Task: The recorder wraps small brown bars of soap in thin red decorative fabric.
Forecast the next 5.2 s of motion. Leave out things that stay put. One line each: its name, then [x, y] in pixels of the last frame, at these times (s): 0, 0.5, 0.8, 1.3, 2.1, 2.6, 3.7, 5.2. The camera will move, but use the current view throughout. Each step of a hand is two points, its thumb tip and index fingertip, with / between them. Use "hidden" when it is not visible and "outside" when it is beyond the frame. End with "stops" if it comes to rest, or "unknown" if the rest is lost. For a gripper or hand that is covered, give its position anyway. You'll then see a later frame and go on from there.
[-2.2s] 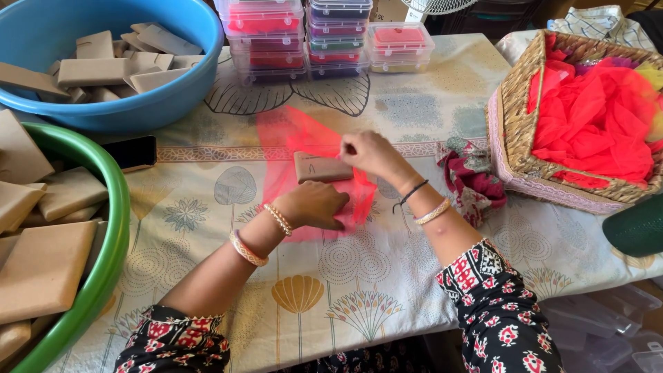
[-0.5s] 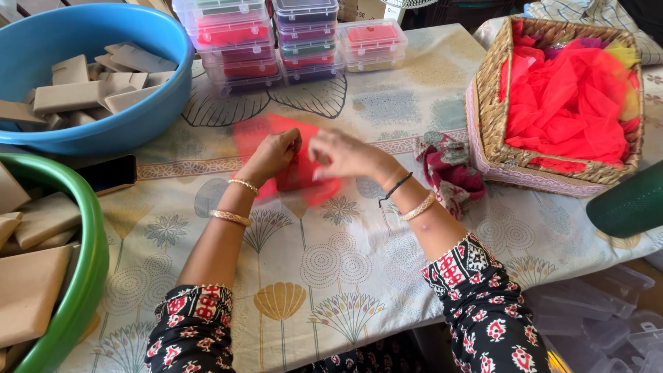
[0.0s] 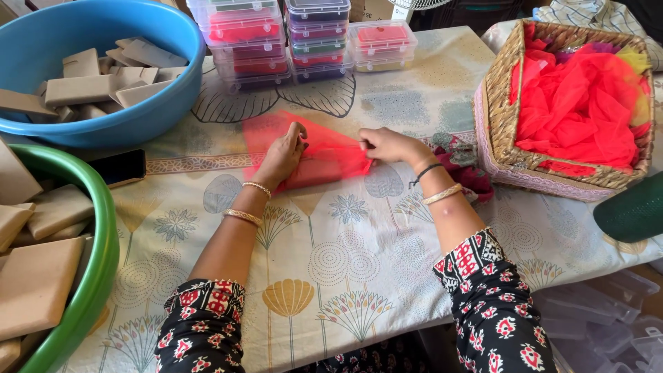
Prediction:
left hand: [303, 143]/[301, 135] [302, 145]/[301, 134] [306, 144]/[302, 135] [307, 143]/[300, 134] [326, 153]/[325, 144] [332, 155]/[324, 150] [332, 156]/[325, 140] [316, 152]/[308, 147]
right hand: [364, 154]/[364, 149] [304, 167]/[310, 165] [319, 175]/[317, 167] [326, 155]/[324, 149] [346, 144]/[341, 138] [347, 148]/[347, 136] [375, 124]/[378, 119] [340, 180]/[328, 156]

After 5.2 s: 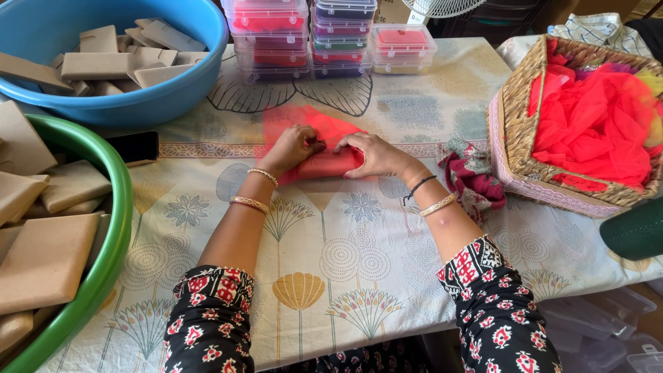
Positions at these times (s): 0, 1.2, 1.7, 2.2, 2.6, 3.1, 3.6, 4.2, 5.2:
small brown soap bar: [326, 164] [326, 151] [321, 151] [321, 150] [321, 150] [321, 150] [325, 150] [320, 150] [316, 153]
left hand: [323, 148]/[316, 142] [316, 143]/[301, 142] [295, 131]/[287, 114] [290, 125]/[287, 123] [288, 143]/[293, 141] [277, 145]/[285, 148] [338, 170]/[340, 132] [331, 175]/[339, 145] [324, 171]/[319, 146]
right hand: [347, 177]/[337, 152] [344, 139]/[358, 147] [347, 135]/[350, 128] [359, 126]/[359, 127] [349, 125]/[356, 108] [348, 145]/[349, 139] [352, 147]/[352, 141] [352, 143]/[362, 136] [337, 143]/[328, 120]

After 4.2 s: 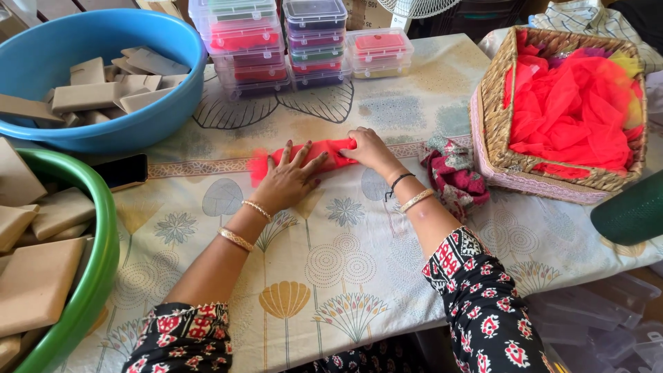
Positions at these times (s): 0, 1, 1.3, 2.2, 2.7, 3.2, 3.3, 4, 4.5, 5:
left hand: [321, 184]/[326, 153] [314, 180]/[308, 156] [315, 168]/[309, 145] [315, 163]/[308, 146] [311, 160]/[310, 152] [297, 183]/[285, 141] [284, 179]/[278, 152] [290, 184]/[285, 142] [268, 167]/[278, 140] [270, 163]/[275, 161]
right hand: [341, 150]/[351, 143] [324, 151]/[313, 130] [317, 155]/[310, 135] [319, 146]/[320, 141] [321, 148]/[320, 141] [317, 163]/[313, 157] stops

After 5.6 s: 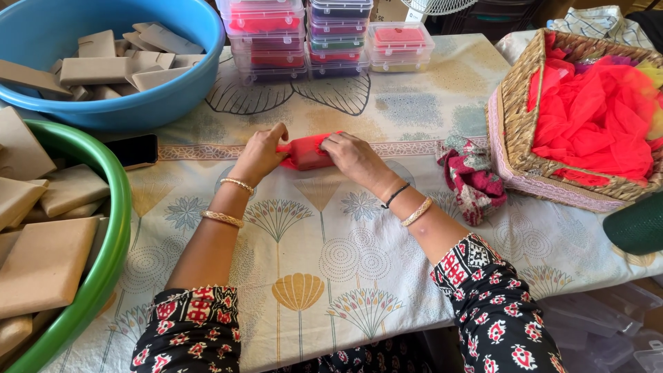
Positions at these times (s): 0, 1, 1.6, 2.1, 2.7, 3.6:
small brown soap bar: [318, 153] [320, 152] [321, 152] [319, 152] [320, 151] [331, 165]
thin red mesh fabric piece: [314, 152] [319, 149] [318, 151] [318, 151] [320, 150] [331, 165]
left hand: [289, 153]/[282, 141] [308, 143]/[309, 124] [304, 139]/[303, 121] [302, 145]/[305, 138] [312, 167]/[314, 149] [311, 145]/[318, 136]
right hand: [329, 152]/[323, 149] [338, 147]/[321, 134] [324, 147]/[326, 143] [324, 146]/[325, 137] [329, 167]/[325, 147] [329, 142]/[324, 135]

